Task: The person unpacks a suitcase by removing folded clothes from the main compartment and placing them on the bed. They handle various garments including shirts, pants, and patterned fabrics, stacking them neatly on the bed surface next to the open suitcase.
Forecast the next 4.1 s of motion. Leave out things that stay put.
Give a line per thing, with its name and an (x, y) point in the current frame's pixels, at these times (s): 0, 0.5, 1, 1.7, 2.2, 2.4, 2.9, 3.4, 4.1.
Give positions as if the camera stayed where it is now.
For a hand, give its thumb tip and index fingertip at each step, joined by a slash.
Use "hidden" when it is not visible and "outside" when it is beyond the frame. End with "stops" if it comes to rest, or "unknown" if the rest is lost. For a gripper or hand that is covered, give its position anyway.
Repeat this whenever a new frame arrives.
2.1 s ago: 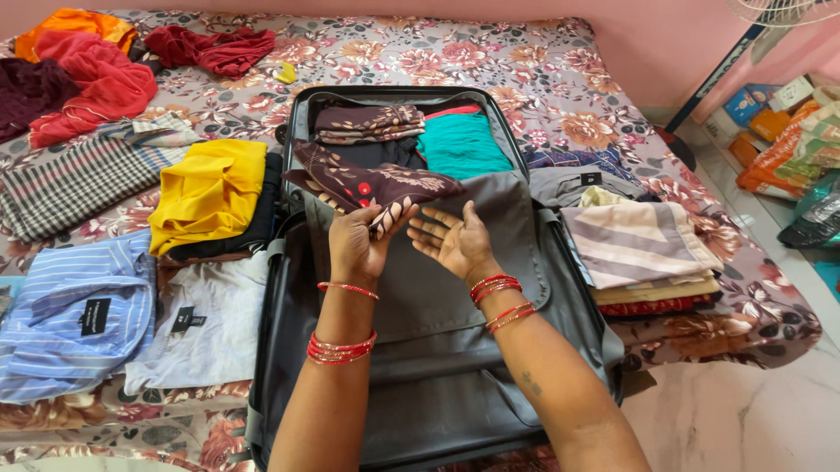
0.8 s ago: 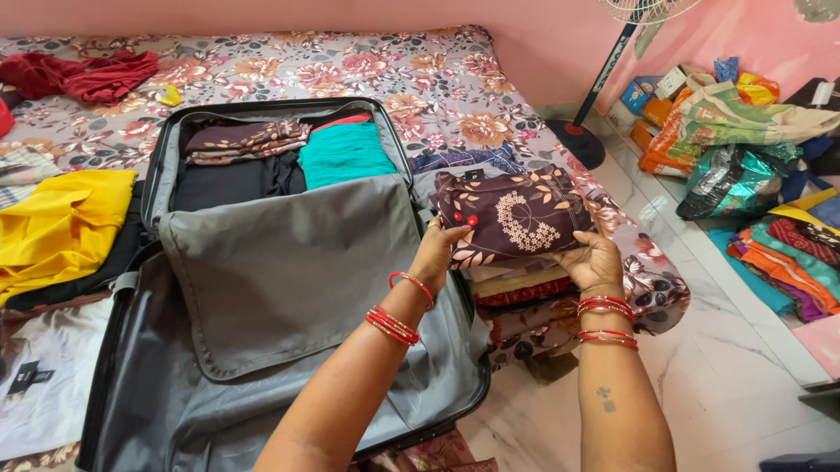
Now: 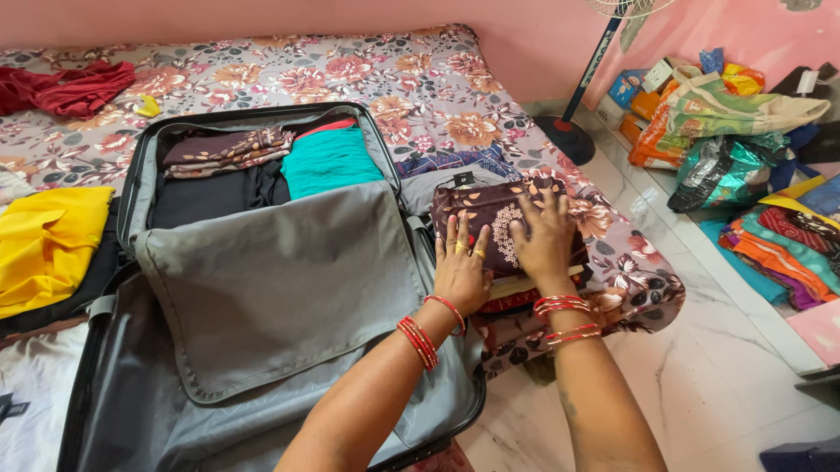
maroon folded cloth with flower wreath and red berries: (505, 226) (506, 231) (525, 243) stops
left hand: (487, 277)/(485, 224) (500, 293)/(485, 238) (492, 282)/(481, 239) (373, 254)/(365, 208) (239, 195)/(226, 168) (242, 202)/(217, 171) (258, 213)/(232, 182) (255, 213)/(230, 181) (240, 203)/(219, 179)
right hand: (514, 224)/(522, 198) (488, 243)/(497, 211) (492, 245)/(498, 216) (377, 222)/(369, 203) (261, 182)/(256, 175) (248, 174)/(243, 165) (240, 179)/(235, 159) (249, 177)/(248, 158) (252, 189)/(246, 160)

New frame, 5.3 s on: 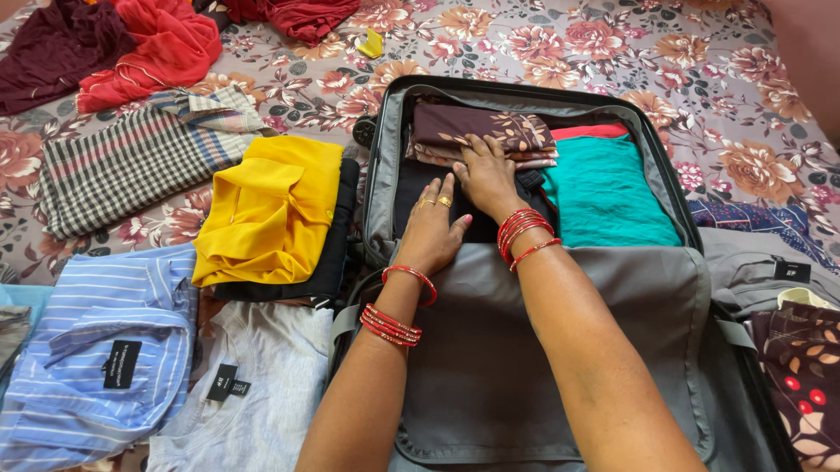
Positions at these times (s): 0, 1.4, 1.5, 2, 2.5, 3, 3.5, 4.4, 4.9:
maroon folded cloth with leaf print: (482, 128) (489, 263) (508, 287) (631, 382) (720, 360) (783, 232) (749, 234) (762, 253) (782, 271)
left hand: (470, 219)/(446, 172) (471, 291)/(435, 231) (489, 324)/(449, 256) (576, 453)/(551, 345) (674, 376)/(639, 283) (708, 249)/(697, 165) (694, 260)/(700, 209) (746, 306)/(721, 272) (753, 307)/(749, 276)
right hand: (458, 167)/(463, 149) (578, 327)/(554, 314) (599, 325)/(550, 321) outside/(711, 329) outside/(833, 319) outside (824, 261)/(812, 231) (711, 292)/(708, 262) (717, 290)/(713, 273)

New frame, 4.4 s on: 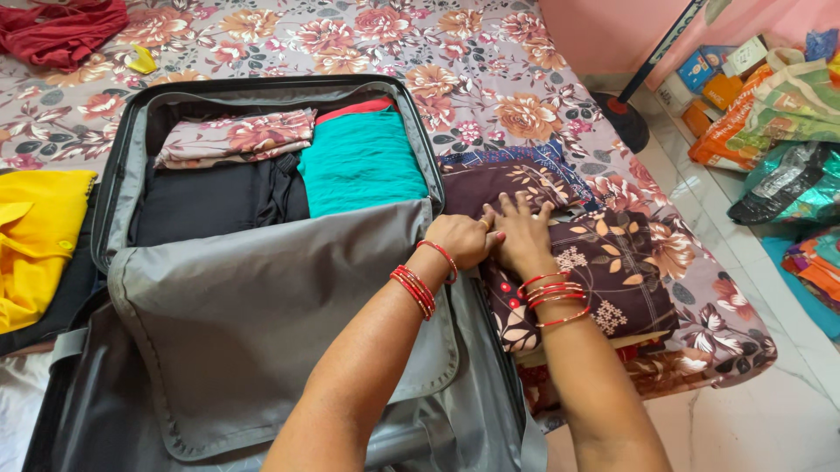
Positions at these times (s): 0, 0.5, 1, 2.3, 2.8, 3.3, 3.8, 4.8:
maroon folded cloth with leaf print: (505, 187) (520, 200) stops
left hand: (502, 234)/(490, 211) (497, 233)/(496, 208) (423, 264)/(428, 230) (256, 226)/(221, 182) (263, 227)/(235, 180) stops
right hand: (492, 230)/(488, 205) (492, 227)/(491, 213) (465, 222)/(462, 211) (268, 199)/(260, 169) (268, 194)/(263, 167) (288, 183)/(282, 151) (277, 173)/(263, 149) (287, 180)/(280, 147)

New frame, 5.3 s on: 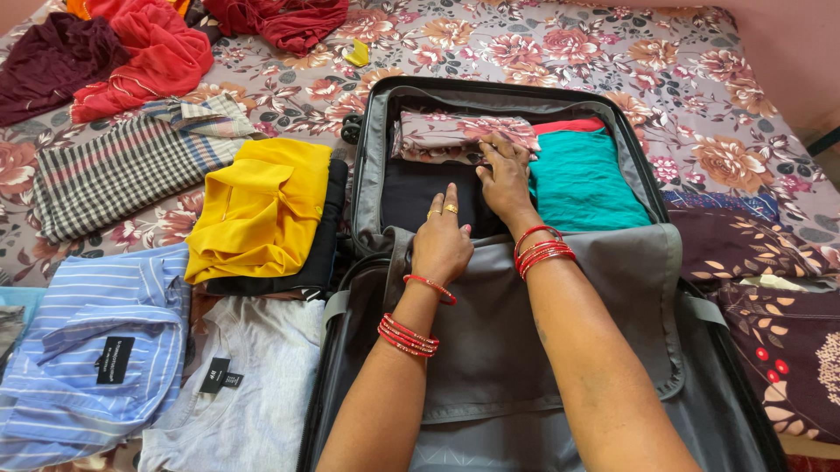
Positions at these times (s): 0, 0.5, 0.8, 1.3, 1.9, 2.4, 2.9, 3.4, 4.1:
pink floral folded cloth: (466, 135) (466, 136) (466, 134) (469, 131) (469, 155) (490, 195) (515, 243) (562, 278) outside
left hand: (467, 228)/(448, 184) (469, 229)/(449, 185) (472, 227)/(451, 181) (476, 227)/(458, 178) (464, 219)/(440, 192) (471, 216)/(463, 208) (454, 269)/(407, 227) (504, 317)/(444, 238) (751, 365)/(700, 269)
right hand: (478, 174)/(479, 147) (494, 154)/(492, 151) (489, 146)/(491, 142) (486, 142)/(475, 144) (487, 175)/(486, 178) (514, 209)/(521, 207) (537, 254)/(553, 249) (600, 259)/(597, 245) outside

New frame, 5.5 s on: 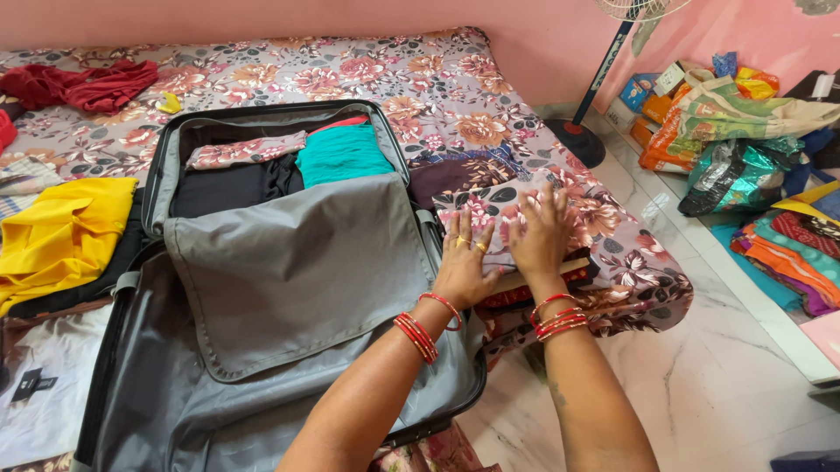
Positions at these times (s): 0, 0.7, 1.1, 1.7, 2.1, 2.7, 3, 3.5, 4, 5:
pink floral folded cloth: (512, 223) (512, 227) (509, 228) (532, 236) stops
pink floral folded cloth: (245, 151) (245, 151) (245, 151) (245, 151) (245, 151) (245, 151) (245, 151) (245, 151) (245, 151) (263, 145)
left hand: (501, 272)/(492, 220) (502, 281)/(483, 231) (489, 266)/(477, 232) (466, 280)/(461, 245) (401, 288)/(394, 249) (335, 292)/(321, 256) (316, 272)/(305, 237) (288, 233)/(282, 205) (288, 209)/(257, 180) (272, 194)/(262, 182)
right hand: (517, 221)/(522, 192) (487, 235)/(502, 206) (488, 241)/(501, 212) (470, 251)/(480, 224) (413, 250)/(417, 227) (356, 350)/(337, 327) (348, 343)/(330, 326) (298, 236)/(291, 233) (303, 187)/(299, 176) (296, 152)/(293, 154)

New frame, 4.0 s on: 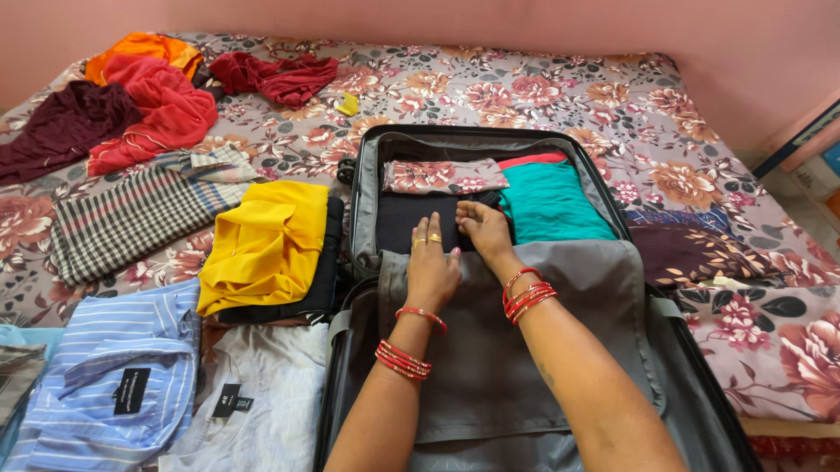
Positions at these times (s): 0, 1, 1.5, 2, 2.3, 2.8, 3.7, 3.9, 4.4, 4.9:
pink floral folded cloth: (445, 176) (446, 173) (454, 174) (500, 225) (521, 274) (526, 333) (789, 443) outside outside outside
left hand: (459, 249)/(433, 211) (447, 230)/(431, 211) (447, 230)/(430, 216) (467, 257)/(439, 232) (426, 270)/(440, 251) (461, 323)/(456, 292) (612, 384)/(579, 313) (625, 350)/(619, 304) (693, 340)/(663, 285) (687, 349)/(659, 293)
right hand: (463, 219)/(459, 205) (462, 179)/(451, 177) (492, 185)/(457, 175) (540, 228)/(495, 211) (552, 271)/(516, 252) (562, 321)/(533, 333) (720, 325)/(701, 306) (784, 330)/(758, 302) outside outside/(835, 311)

